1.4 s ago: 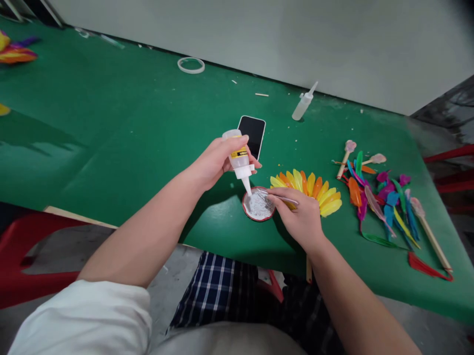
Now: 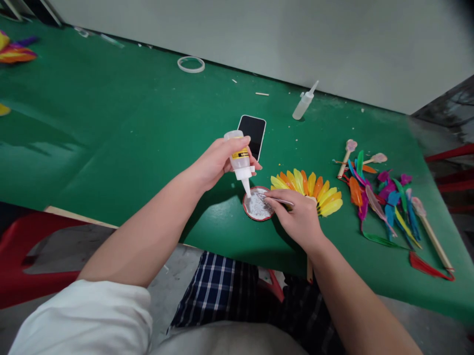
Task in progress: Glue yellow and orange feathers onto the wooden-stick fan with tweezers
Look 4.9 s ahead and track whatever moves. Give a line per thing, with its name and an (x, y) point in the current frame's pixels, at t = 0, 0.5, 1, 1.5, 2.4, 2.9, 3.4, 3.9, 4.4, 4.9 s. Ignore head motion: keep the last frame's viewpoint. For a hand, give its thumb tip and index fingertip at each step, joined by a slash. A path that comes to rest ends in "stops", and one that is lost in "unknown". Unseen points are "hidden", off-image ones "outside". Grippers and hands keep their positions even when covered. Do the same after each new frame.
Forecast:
glue bottle with yellow label: (240, 158) (240, 158) (240, 158) (240, 159) (233, 150) hidden (388, 70) (418, 72) (436, 69) (415, 75)
pink tweezers: (278, 199) (279, 199) (278, 199) (278, 199) (294, 193) outside outside outside outside outside
left hand: (247, 135)/(258, 153) (248, 135)/(258, 156) (247, 136)/(258, 154) (249, 136)/(255, 158) (233, 119)/(242, 150) unknown
right hand: (270, 199)/(263, 198) (269, 199)/(262, 198) (269, 199)/(262, 198) (269, 199)/(263, 197) (279, 193)/(276, 191) outside outside outside outside outside

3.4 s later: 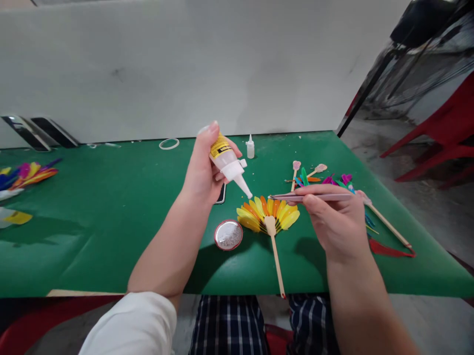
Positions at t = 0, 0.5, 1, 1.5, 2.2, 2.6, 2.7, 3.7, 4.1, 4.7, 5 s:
glue bottle with yellow label: (223, 158) (228, 159) (228, 159) (229, 160) (230, 160) (231, 160) (231, 160) (235, 137) (265, 189) (242, 153) (247, 169)
pink tweezers: (313, 197) (307, 202) (304, 202) (302, 202) (303, 201) (304, 199) (304, 199) (345, 189) (350, 182) (342, 198) (328, 216)
left hand: (204, 113)/(237, 155) (205, 113)/(238, 159) (205, 111)/(239, 158) (211, 114)/(240, 159) (222, 123)/(242, 158) (224, 124)/(240, 160) (224, 124)/(242, 162) (242, 144)/(242, 138) (263, 201)/(276, 185) (252, 163)/(244, 150) (253, 181)/(249, 168)
right hand: (305, 196)/(302, 191) (297, 201)/(294, 196) (296, 200)/(293, 195) (293, 200)/(291, 197) (293, 200)/(292, 195) (295, 198)/(293, 193) (296, 198)/(295, 192) (337, 185)/(335, 181) (340, 179)/(339, 175) (334, 195)/(333, 192) (317, 214)/(313, 214)

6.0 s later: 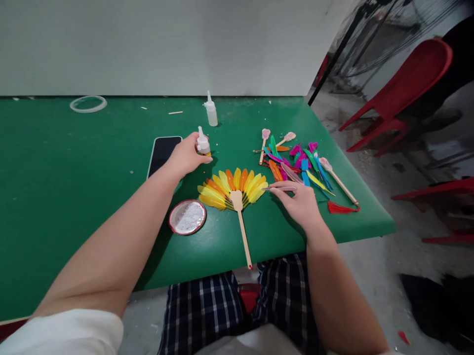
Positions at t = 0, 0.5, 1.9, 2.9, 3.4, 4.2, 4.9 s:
pink tweezers: (283, 188) (282, 188) (276, 194) (274, 193) (273, 192) (279, 188) (273, 191)
left hand: (213, 160)/(208, 140) (214, 162)/(206, 132) (212, 161)/(200, 128) (212, 161)/(201, 130) (213, 160)/(202, 130) (213, 161)/(202, 133) (213, 162)/(207, 137)
right hand: (272, 188)/(269, 189) (272, 188)/(268, 189) (276, 198)/(264, 192) (275, 196)/(262, 191) (274, 196)/(261, 190) (274, 189)/(266, 184) (272, 194)/(261, 189)

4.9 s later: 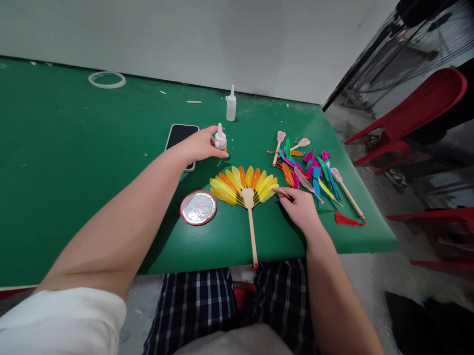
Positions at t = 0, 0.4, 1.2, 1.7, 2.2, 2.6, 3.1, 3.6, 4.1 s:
glue bottle with yellow label: (220, 142) (220, 142) (213, 116) (186, 126) (198, 140) (196, 139) (193, 136) stops
pink tweezers: (284, 193) (283, 193) (320, 185) (279, 152) (221, 194) (218, 194) (212, 198) stops
left hand: (228, 157)/(224, 130) (228, 158)/(225, 133) (226, 131)/(223, 124) (180, 125)/(204, 134) (189, 132)/(198, 135) (184, 130)/(197, 130) (181, 128)/(194, 127) stops
right hand: (282, 197)/(271, 190) (281, 196)/(270, 189) (303, 181)/(308, 190) (263, 135)/(249, 157) (208, 186)/(205, 197) (206, 197)/(202, 193) (203, 201)/(197, 197) stops

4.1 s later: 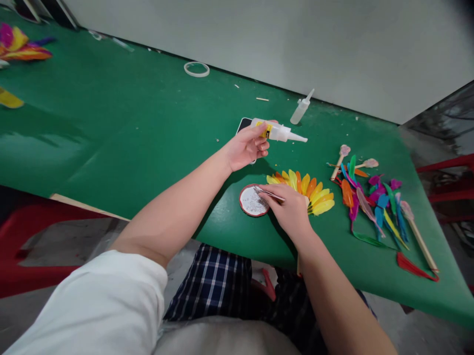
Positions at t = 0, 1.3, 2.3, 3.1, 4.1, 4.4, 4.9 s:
pink tweezers: (271, 194) (285, 189) (282, 199) (297, 206) (273, 194) stops
right hand: (261, 194)/(256, 189) (274, 185)/(270, 185) (258, 199)/(257, 197) (276, 188)/(261, 195) (261, 195)/(257, 186) (259, 196)/(254, 192) (261, 195)/(256, 191)

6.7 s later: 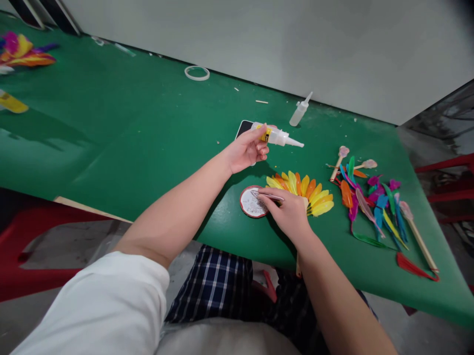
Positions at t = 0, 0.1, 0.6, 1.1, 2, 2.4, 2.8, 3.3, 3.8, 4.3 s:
glue bottle with yellow label: (273, 135) (273, 135) (273, 135) (273, 135) (277, 38) (391, 87) (374, 82) (361, 85) (370, 90) (391, 86)
pink tweezers: (269, 195) (269, 195) (270, 195) (270, 195) (355, 180) (423, 184) (408, 187) (436, 198) (443, 200) (444, 200)
left hand: (268, 122)/(276, 129) (268, 121)/(276, 129) (268, 122)/(276, 130) (268, 121)/(276, 130) outside/(293, 41) outside/(384, 100) outside/(371, 93) outside/(378, 86) outside/(374, 93) unknown
right hand: (261, 196)/(256, 193) (261, 196)/(256, 192) (261, 196)/(256, 192) (262, 196)/(256, 193) (342, 178)/(338, 172) (414, 180)/(407, 174) (398, 183)/(389, 180) (422, 192)/(415, 183) (424, 195)/(420, 186) (424, 195)/(420, 186)

